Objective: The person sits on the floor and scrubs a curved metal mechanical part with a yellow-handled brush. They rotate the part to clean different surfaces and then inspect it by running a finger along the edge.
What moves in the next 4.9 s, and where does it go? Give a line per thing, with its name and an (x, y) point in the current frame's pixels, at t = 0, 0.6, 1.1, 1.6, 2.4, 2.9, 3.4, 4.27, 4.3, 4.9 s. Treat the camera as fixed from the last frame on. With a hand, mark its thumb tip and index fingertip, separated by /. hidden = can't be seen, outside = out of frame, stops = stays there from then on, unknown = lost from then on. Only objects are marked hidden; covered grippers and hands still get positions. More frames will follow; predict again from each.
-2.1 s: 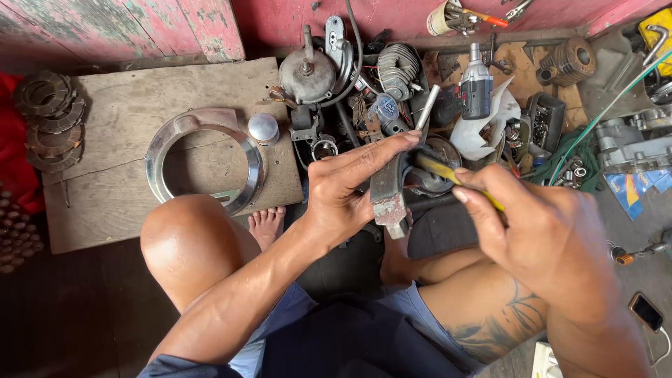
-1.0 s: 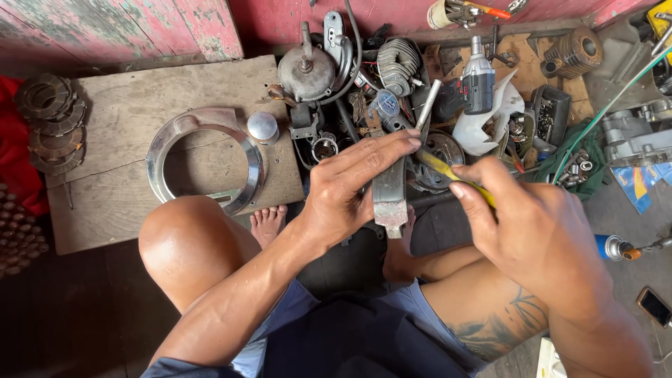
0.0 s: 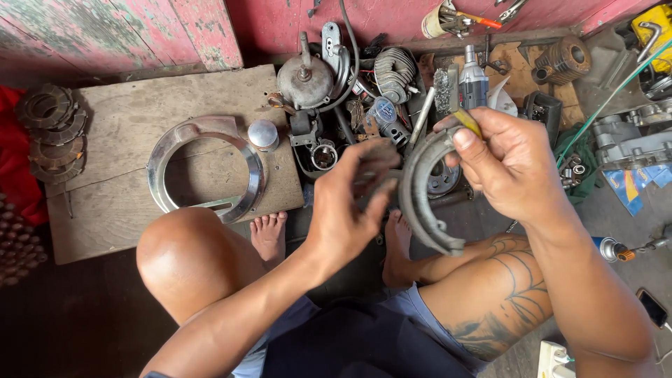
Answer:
curved metal brake shoe: (414, 189) (364, 168) (355, 168) (368, 176) (372, 171) (365, 165) (372, 167) (364, 166) (364, 166) (391, 178)
yellow-handled wire brush: (469, 124) (439, 149) (405, 155) (427, 164) (415, 164) (408, 160) (438, 154) (424, 160) (424, 161) (393, 197)
left hand: (391, 185)/(386, 147) (370, 172)/(376, 149) (361, 174)/(362, 139) (371, 185)/(370, 145) (372, 182)/(370, 140) (368, 176)/(367, 136) (371, 182)/(369, 136) (372, 175)/(375, 139) (372, 175)/(376, 140) (375, 175)/(398, 162)
right hand: (460, 135)/(441, 127) (449, 159)/(444, 141) (415, 158)/(418, 159) (441, 165)/(442, 166) (425, 169)/(434, 180) (417, 163)/(432, 179) (448, 161)/(465, 170) (437, 163)/(444, 165) (436, 163)/(444, 165) (396, 199)/(414, 203)

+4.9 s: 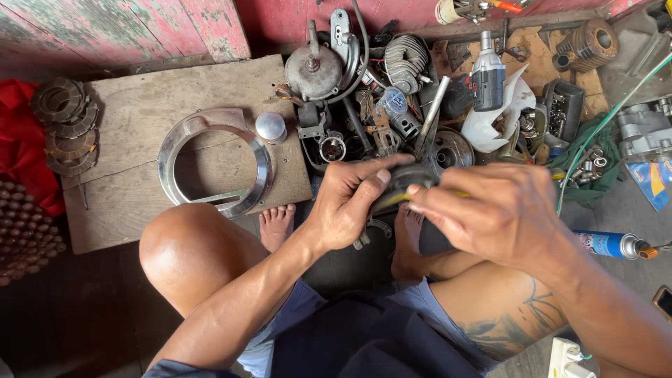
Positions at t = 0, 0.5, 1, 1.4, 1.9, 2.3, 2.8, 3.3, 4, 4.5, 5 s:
curved metal brake shoe: (401, 176) (406, 176) (407, 185) (396, 190) (388, 192) (386, 186) (391, 189) (393, 192) (388, 196) (388, 195) (385, 202)
yellow-handled wire brush: (403, 196) (409, 194) (413, 201) (401, 204) (418, 193) (410, 191) (395, 207) (393, 209) (388, 212) (396, 208) (391, 218)
left hand: (385, 173)/(410, 159) (390, 175)/(415, 161) (396, 181)/(426, 172) (392, 179)/(426, 180) (384, 179)/(421, 181) (387, 172)/(419, 176) (385, 174)/(420, 177) (386, 180)/(421, 181) (389, 182)/(420, 184) (393, 175)/(415, 196) (399, 178)/(389, 196)
right hand: (406, 198)/(425, 203) (421, 197)/(430, 204) (432, 205)/(435, 202) (419, 207)/(425, 203) (436, 194)/(444, 198) (421, 197)/(440, 202) (404, 205)/(418, 212) (404, 204)/(415, 216) (396, 204)/(423, 220) (410, 203)/(417, 208) (396, 214)/(419, 217)

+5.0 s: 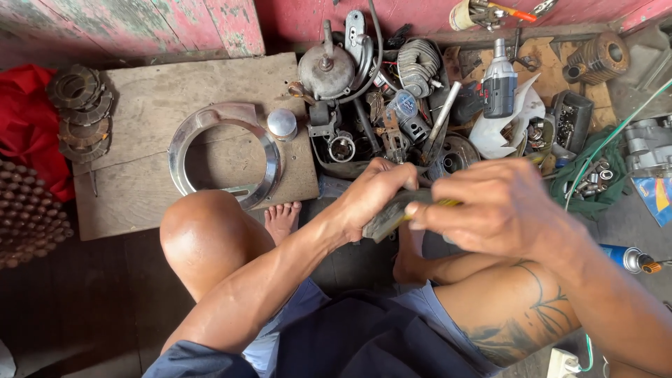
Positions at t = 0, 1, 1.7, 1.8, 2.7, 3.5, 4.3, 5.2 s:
curved metal brake shoe: (399, 202) (406, 196) (406, 172) (403, 169) (397, 150) (395, 148) (388, 163) (360, 130)
yellow-handled wire brush: (404, 217) (410, 212) (462, 187) (456, 187) (440, 155) (450, 161) (412, 201) (411, 202)
left hand: (413, 178)/(403, 196) (418, 175)/(400, 194) (402, 156)/(433, 170) (394, 158)/(411, 182) (389, 152)/(404, 131) (386, 160)/(394, 131) (372, 138)/(412, 139) (334, 116)/(365, 97)
right hand: (410, 214)/(433, 218) (419, 210)/(432, 212) (482, 192)/(485, 190) (471, 193)/(474, 189) (445, 167)/(453, 166) (455, 169)/(472, 180) (418, 213)/(431, 210) (415, 215)/(419, 208)

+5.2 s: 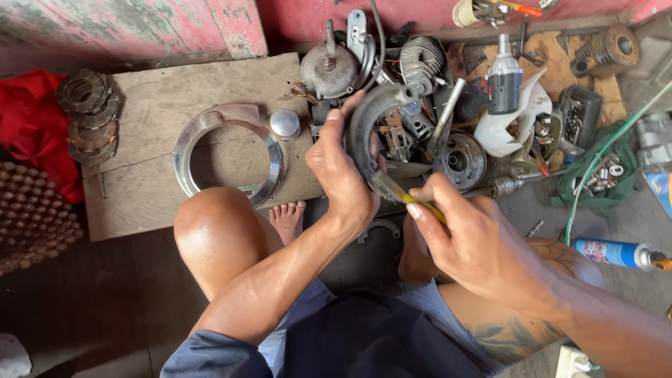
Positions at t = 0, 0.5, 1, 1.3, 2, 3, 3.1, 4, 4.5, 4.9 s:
curved metal brake shoe: (359, 128) (366, 125) (356, 121) (348, 114) (408, 168) (418, 200) (417, 200) (426, 192) (415, 182) (403, 179)
yellow-handled wire brush: (411, 200) (414, 203) (406, 196) (410, 202) (483, 143) (462, 179) (460, 180) (426, 167) (425, 173) (408, 161)
left hand: (332, 115)/(363, 95) (337, 115)/(365, 98) (320, 108)/(354, 91) (309, 104)/(345, 83) (400, 131)/(419, 158) (416, 161)/(423, 178) (418, 168)/(430, 184) (441, 202)/(431, 210) (443, 186)/(435, 194) (423, 180)/(413, 193)
right hand: (415, 212)/(419, 205) (419, 211)/(424, 212) (409, 204)/(420, 208) (415, 212)/(426, 214) (439, 176)/(468, 125) (463, 205)/(473, 149) (467, 209)/(465, 168) (452, 208)/(437, 183) (451, 214)/(436, 184) (439, 196)/(419, 174)

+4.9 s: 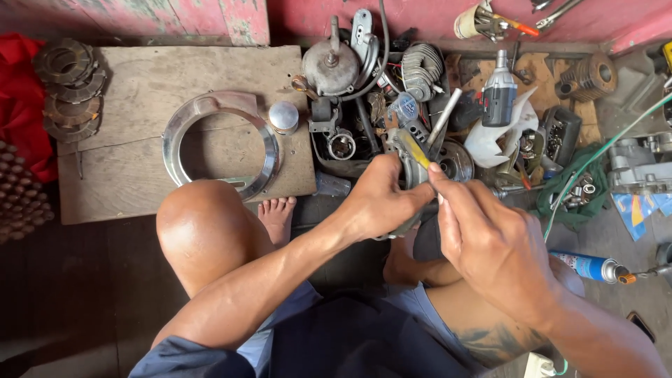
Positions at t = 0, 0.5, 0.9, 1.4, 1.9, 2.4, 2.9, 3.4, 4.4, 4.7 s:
curved metal brake shoe: (414, 178) (414, 178) (420, 175) (409, 165) (396, 155) (401, 157) (403, 154) (406, 157) stops
yellow-handled wire brush: (423, 161) (428, 167) (427, 148) (424, 156) (414, 154) (421, 154) (422, 146) (422, 147) (426, 144) (419, 148)
left hand: (434, 181)/(423, 193) (430, 185)/(424, 194) (427, 192)/(417, 198) (431, 174)/(420, 180) (417, 160)/(415, 159) (423, 162)/(416, 167) (428, 157)/(419, 167) (431, 160)/(425, 154) (428, 167)/(427, 171) (424, 171)/(424, 169)
right hand: (450, 198)/(433, 174) (453, 202)/(440, 182) (451, 192)/(438, 166) (447, 199)/(432, 172) (437, 198)/(428, 171) (442, 206)/(431, 167) (439, 193)/(431, 161) (444, 194)/(433, 160) (450, 186)/(440, 161) (442, 193)/(431, 162)

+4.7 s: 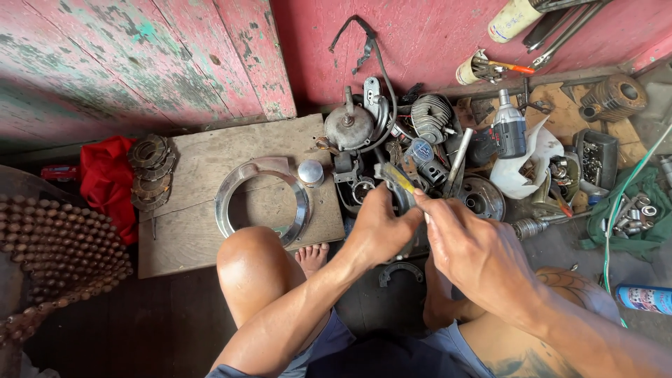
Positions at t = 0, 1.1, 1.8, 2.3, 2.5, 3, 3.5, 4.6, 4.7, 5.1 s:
curved metal brake shoe: (402, 198) (400, 188) (408, 189) (406, 193) (410, 194) (414, 203) (408, 197) (416, 199) (420, 200) (412, 194)
yellow-handled wire brush: (408, 187) (419, 175) (422, 179) (413, 184) (414, 182) (418, 189) (419, 195) (423, 189) stops
left hand: (421, 206)/(422, 204) (424, 189)/(426, 192) (433, 191)/(430, 190) (430, 190)/(432, 188) (429, 197)/(429, 200) (431, 204)/(427, 212) (428, 200)/(420, 205) (440, 197)/(436, 205) (439, 203)/(431, 216) (434, 194)/(433, 195)
right hand: (436, 222)/(420, 197) (444, 208)/(435, 190) (447, 212)/(438, 194) (445, 220)/(423, 194) (446, 218)/(425, 192) (447, 237)/(428, 197) (443, 227)/(434, 208) (454, 223)/(435, 203) (448, 217)/(428, 193) (455, 223)/(434, 200)

